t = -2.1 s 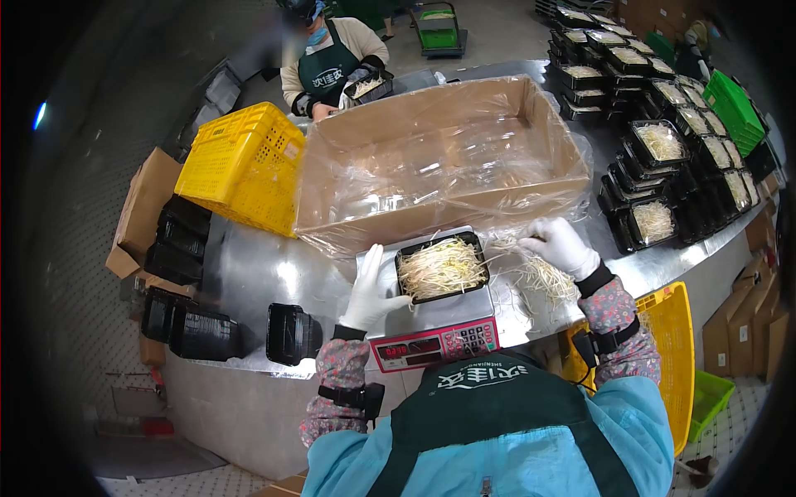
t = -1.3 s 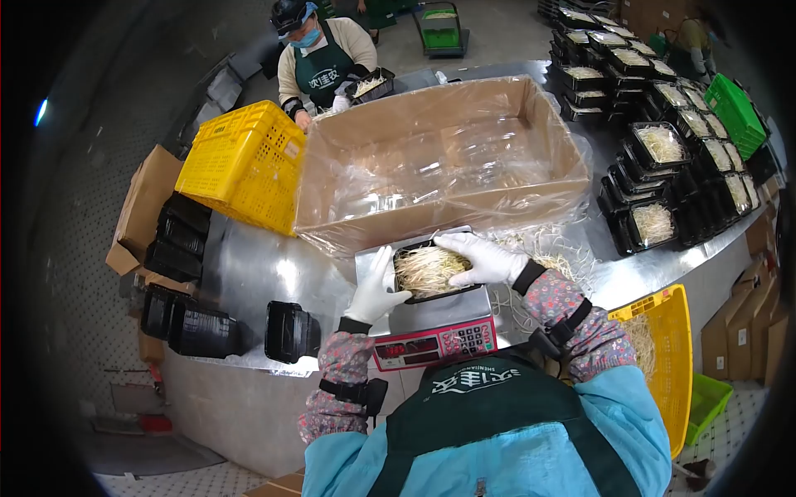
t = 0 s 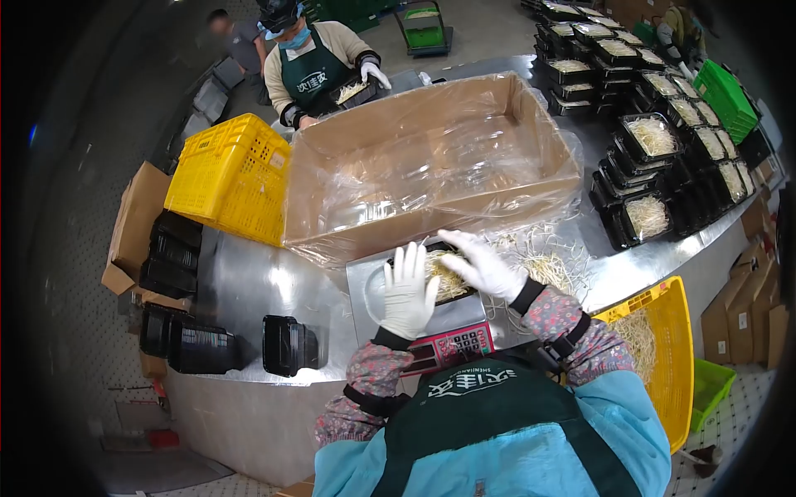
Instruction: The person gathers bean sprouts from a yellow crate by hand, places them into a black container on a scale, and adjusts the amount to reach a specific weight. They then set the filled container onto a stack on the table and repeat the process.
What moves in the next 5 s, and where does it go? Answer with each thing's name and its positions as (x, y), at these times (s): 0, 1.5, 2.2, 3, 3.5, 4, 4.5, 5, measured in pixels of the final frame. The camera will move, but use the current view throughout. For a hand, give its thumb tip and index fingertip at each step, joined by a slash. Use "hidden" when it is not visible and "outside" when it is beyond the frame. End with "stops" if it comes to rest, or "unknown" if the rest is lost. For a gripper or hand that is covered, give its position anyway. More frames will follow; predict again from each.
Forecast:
black container filled with bean sprouts: (440, 273) (440, 273) (440, 273) (430, 280) (510, 311) (655, 209) stops
clear plastic lid: hidden hidden (431, 271) (430, 278) (512, 309) (657, 206) stops
left hand: (435, 281)/(421, 249) (355, 284)/(336, 265) (387, 260)/(385, 253) (399, 309)/(397, 303) (458, 302)/(456, 295) (470, 274)/(476, 263) (313, 322)/(291, 314) (291, 355)/(289, 361)
right hand: (448, 261)/(446, 235) (492, 122)/(480, 105) (451, 241)/(458, 233) (471, 287)/(483, 280) (531, 294)/(528, 280) (662, 221)/(666, 228) (583, 241)/(585, 233) (384, 302)/(373, 268)

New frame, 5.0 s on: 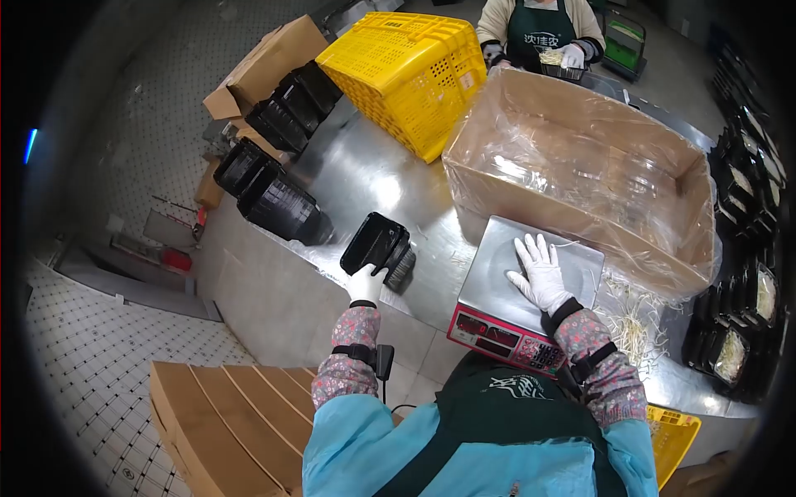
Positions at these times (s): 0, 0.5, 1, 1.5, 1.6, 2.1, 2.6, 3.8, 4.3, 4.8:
empty black container: (373, 246) (535, 195) (641, 333) (639, 323) stops
handful of bean sprouts: hidden hidden hidden hidden hidden hidden (624, 489) (588, 478) (621, 473) (601, 466)
left hand: (383, 268)/(375, 270) (513, 243)/(518, 232) (622, 356)/(642, 348) (614, 449)/(624, 446) (611, 447)/(619, 443) (612, 457)/(614, 455) (623, 452)/(639, 441) (607, 435)/(627, 442) (599, 453)/(608, 466) (600, 455)/(615, 468)
right hand: (513, 276)/(522, 240) (624, 318)/(647, 308) outside outside outside (613, 478)/(602, 496) (616, 495)/(625, 489) (572, 484)/(592, 488) (610, 478)/(625, 474) (586, 467)/(611, 475)

